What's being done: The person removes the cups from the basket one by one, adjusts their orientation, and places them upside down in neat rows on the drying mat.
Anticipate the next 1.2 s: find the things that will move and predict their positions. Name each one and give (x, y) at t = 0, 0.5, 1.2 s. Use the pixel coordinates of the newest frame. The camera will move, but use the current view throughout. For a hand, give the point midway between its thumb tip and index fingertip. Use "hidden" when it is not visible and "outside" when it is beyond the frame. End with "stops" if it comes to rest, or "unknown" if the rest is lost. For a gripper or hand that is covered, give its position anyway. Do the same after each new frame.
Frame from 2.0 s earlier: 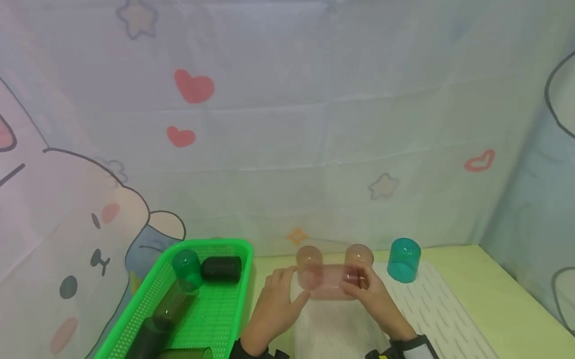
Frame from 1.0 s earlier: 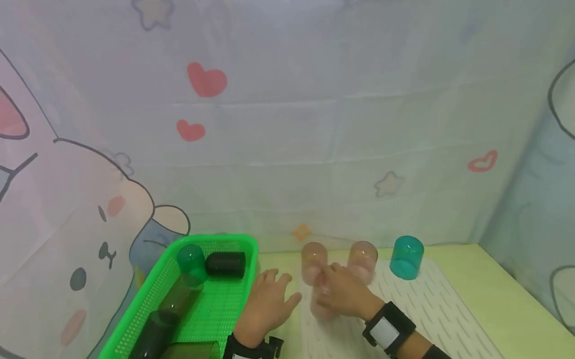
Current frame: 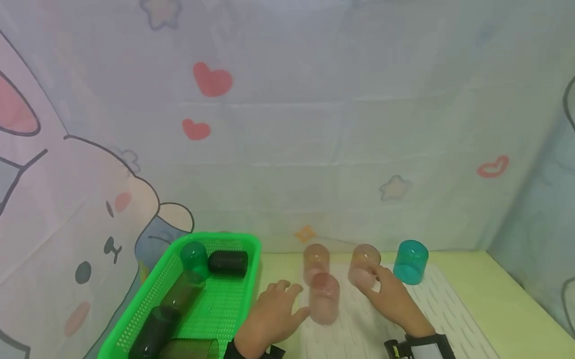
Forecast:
left hand: (312, 289) (286, 286) (241, 255)

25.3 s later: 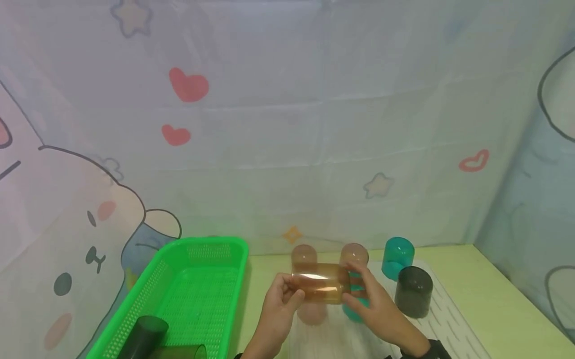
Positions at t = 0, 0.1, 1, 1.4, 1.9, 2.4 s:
amber translucent cup: hidden (324, 285) (332, 290) (329, 313) (319, 332) (316, 337)

